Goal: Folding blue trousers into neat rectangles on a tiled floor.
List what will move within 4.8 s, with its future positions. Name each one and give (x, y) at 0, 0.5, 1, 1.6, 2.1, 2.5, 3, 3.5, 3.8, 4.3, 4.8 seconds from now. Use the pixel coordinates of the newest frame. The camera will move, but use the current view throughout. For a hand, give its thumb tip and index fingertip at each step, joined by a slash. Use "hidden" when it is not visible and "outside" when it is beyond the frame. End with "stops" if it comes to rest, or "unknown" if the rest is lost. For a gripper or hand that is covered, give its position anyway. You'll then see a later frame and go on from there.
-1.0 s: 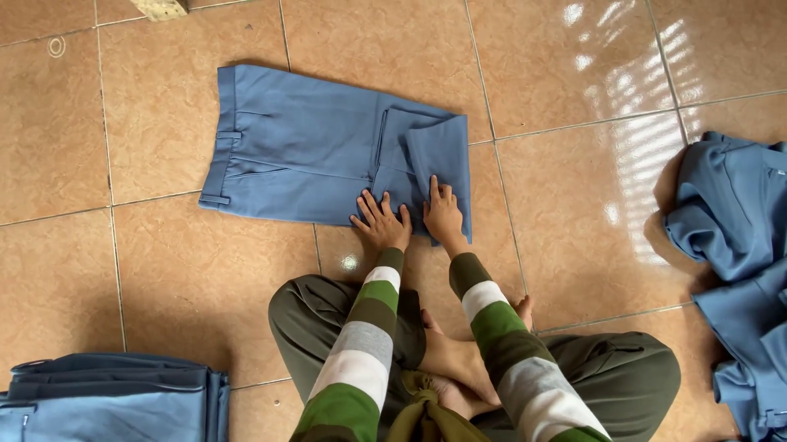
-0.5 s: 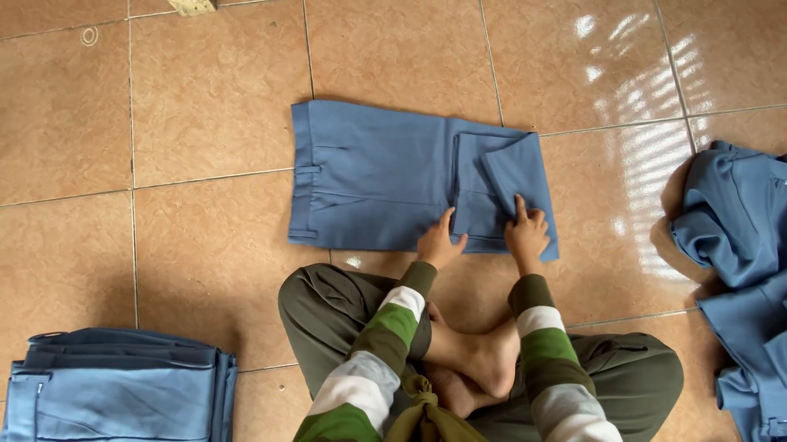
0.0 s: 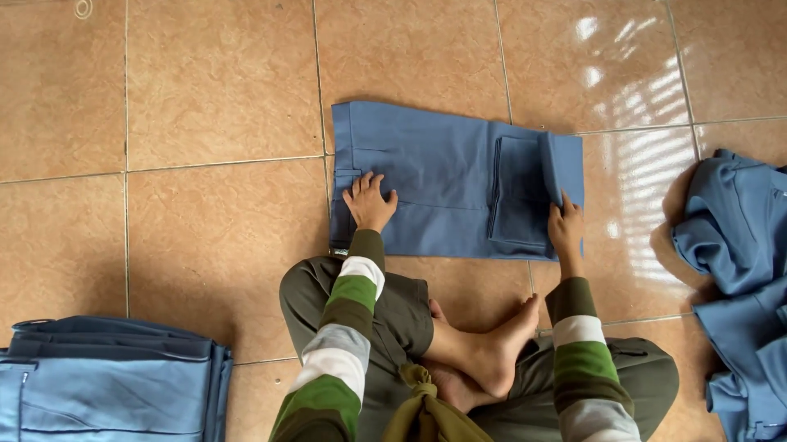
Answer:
blue trousers: (453, 184) (411, 176) (403, 175) (436, 174) (442, 181) (438, 180) (443, 184) (447, 186) (561, 166) (457, 165) (450, 164)
left hand: (393, 191)/(382, 177) (343, 156)/(351, 172) (334, 185)/(319, 175) (409, 198)/(397, 159) (415, 202)/(404, 168) (418, 201)/(410, 167) (417, 195)/(405, 163) (405, 178)/(402, 163) (389, 167)/(386, 157) (391, 172)/(381, 149) (428, 205)/(418, 174)
right hand: (553, 204)/(559, 189) (367, 189)/(375, 171) (417, 210)/(420, 176) (416, 211)/(454, 204) (459, 205)/(470, 182) (429, 188)/(443, 160) (490, 202)/(521, 193) (492, 198)/(499, 187) (549, 161)/(568, 142) (391, 209)/(402, 170) (448, 203)/(463, 178)

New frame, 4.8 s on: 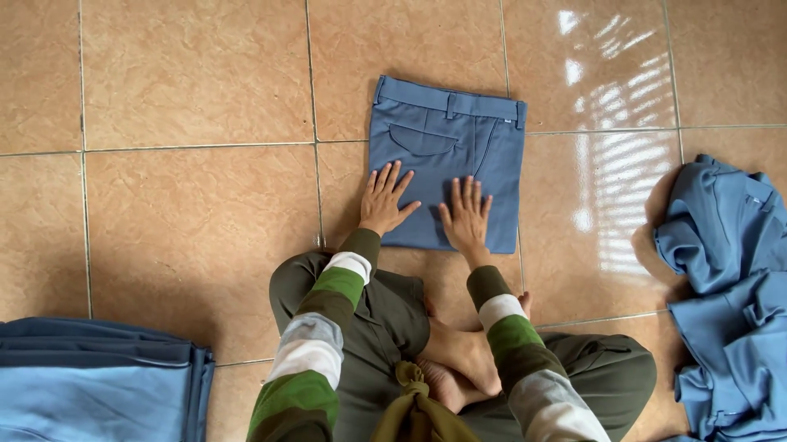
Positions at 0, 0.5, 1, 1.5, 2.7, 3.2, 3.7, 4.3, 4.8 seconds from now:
blue trousers: (446, 166) (446, 166) (446, 166) (440, 166) (129, 296) outside outside stops
left hand: (419, 204)/(410, 172) (428, 189)/(417, 151) (405, 180)/(386, 151) (397, 169)/(365, 159) (67, 383)/(25, 368) outside outside outside outside
right hand: (441, 204)/(456, 179) (467, 178)/(491, 155) (476, 196)/(495, 172) (473, 185)/(500, 188) (180, 255)/(194, 218) (90, 432)/(75, 373) outside (140, 391)/(121, 354) (142, 431)/(114, 395)

